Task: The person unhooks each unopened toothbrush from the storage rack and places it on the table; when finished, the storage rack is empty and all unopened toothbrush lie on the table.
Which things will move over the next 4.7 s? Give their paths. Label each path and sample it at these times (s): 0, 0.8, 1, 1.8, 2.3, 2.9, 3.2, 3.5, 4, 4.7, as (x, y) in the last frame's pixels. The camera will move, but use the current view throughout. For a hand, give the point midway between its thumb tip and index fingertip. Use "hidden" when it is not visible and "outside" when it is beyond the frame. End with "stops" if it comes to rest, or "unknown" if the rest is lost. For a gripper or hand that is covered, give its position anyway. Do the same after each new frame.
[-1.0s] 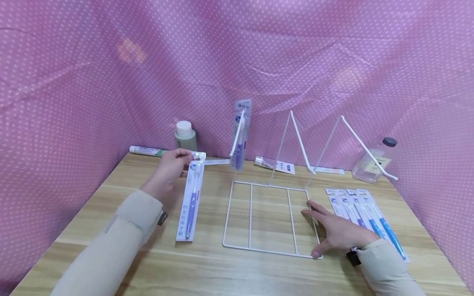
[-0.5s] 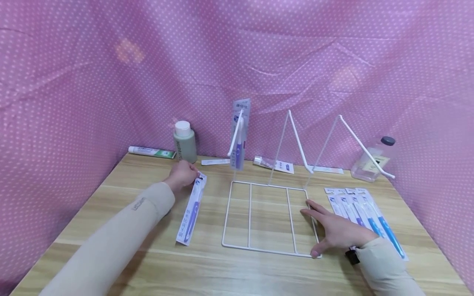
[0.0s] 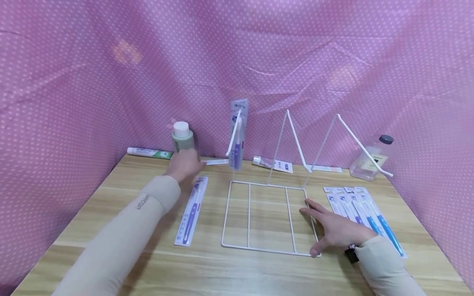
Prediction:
packaged purple toothbrush: (238, 136) (238, 136) (238, 136) (228, 179) (219, 197) (197, 185) (187, 191) (175, 199) (177, 207) (180, 219)
left hand: (199, 162) (231, 107) (232, 109) (221, 140) (210, 144) (195, 139) (188, 152) (180, 163) (184, 175) (217, 115)

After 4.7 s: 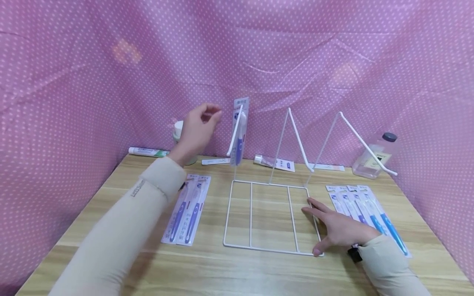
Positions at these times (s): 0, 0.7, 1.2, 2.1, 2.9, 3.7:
packaged purple toothbrush: (239, 132) (241, 133) (237, 153) (218, 200) (203, 193) (160, 191)
left hand: (218, 114) (235, 100) (231, 113) (217, 147) (204, 130) (168, 142)

